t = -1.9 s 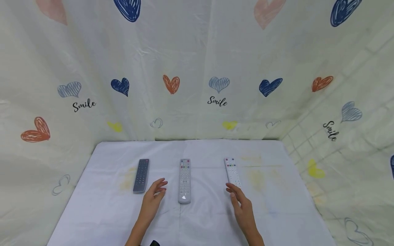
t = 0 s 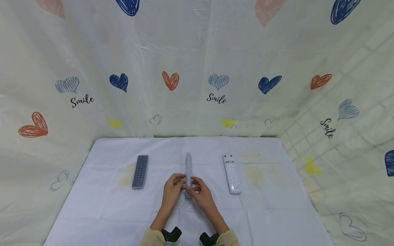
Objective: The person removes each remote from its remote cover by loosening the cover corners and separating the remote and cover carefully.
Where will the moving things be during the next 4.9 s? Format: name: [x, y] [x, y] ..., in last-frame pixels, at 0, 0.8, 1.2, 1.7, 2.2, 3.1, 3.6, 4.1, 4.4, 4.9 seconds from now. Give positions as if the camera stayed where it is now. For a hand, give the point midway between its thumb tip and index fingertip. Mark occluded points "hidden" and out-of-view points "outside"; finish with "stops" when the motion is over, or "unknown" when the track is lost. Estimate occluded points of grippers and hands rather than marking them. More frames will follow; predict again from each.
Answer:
light gray remote in translucent cover: [188, 176] [191, 180] [192, 188] [194, 190] [195, 187] [199, 194] [198, 197] [198, 198] [199, 199] [201, 200]
left hand: [189, 178] [196, 179] [199, 187] [196, 190] [197, 189] [203, 183] [206, 180] stops
right hand: [194, 183] [202, 185] [203, 191] [206, 189] [210, 182] [213, 178] [211, 180] [211, 182] stops

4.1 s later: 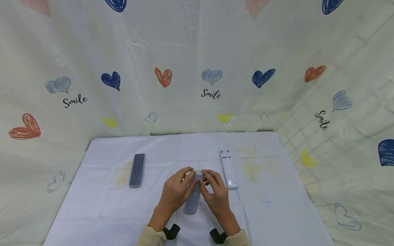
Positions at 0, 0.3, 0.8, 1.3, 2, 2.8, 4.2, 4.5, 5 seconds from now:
light gray remote in translucent cover: [194, 194] [195, 195] [197, 196] [197, 197] [196, 201] [194, 205] stops

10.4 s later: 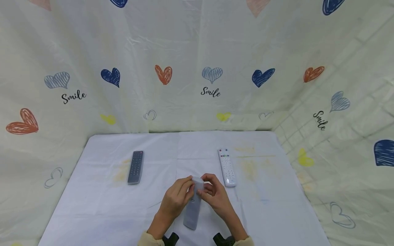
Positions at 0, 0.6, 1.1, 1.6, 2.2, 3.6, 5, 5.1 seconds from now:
left hand: [198, 183] [194, 180] [193, 179] [194, 179] [195, 180] [194, 185] [193, 193] [193, 193]
right hand: [204, 185] [200, 185] [200, 186] [201, 187] [202, 188] [203, 188] [205, 197] [205, 198]

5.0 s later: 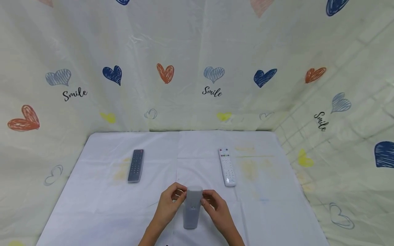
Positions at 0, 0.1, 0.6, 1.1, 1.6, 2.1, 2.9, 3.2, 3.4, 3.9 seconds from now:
light gray remote in translucent cover: [193, 207] [193, 208] [193, 211] [194, 206] [192, 204] [194, 191] [194, 188] [193, 188] stops
left hand: [193, 192] [193, 192] [194, 200] [193, 204] [193, 193] [196, 187] [194, 189] stops
right hand: [206, 196] [206, 198] [207, 203] [207, 201] [206, 199] [208, 184] stops

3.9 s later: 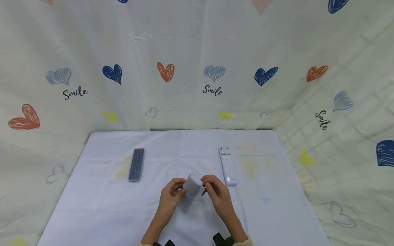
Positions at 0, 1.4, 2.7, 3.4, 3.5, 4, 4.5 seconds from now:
left hand: [192, 186] [195, 186] [196, 185] [193, 188] [193, 188] [193, 186] [194, 179]
right hand: [209, 185] [202, 191] [204, 189] [203, 188] [205, 186] [208, 182] [210, 177]

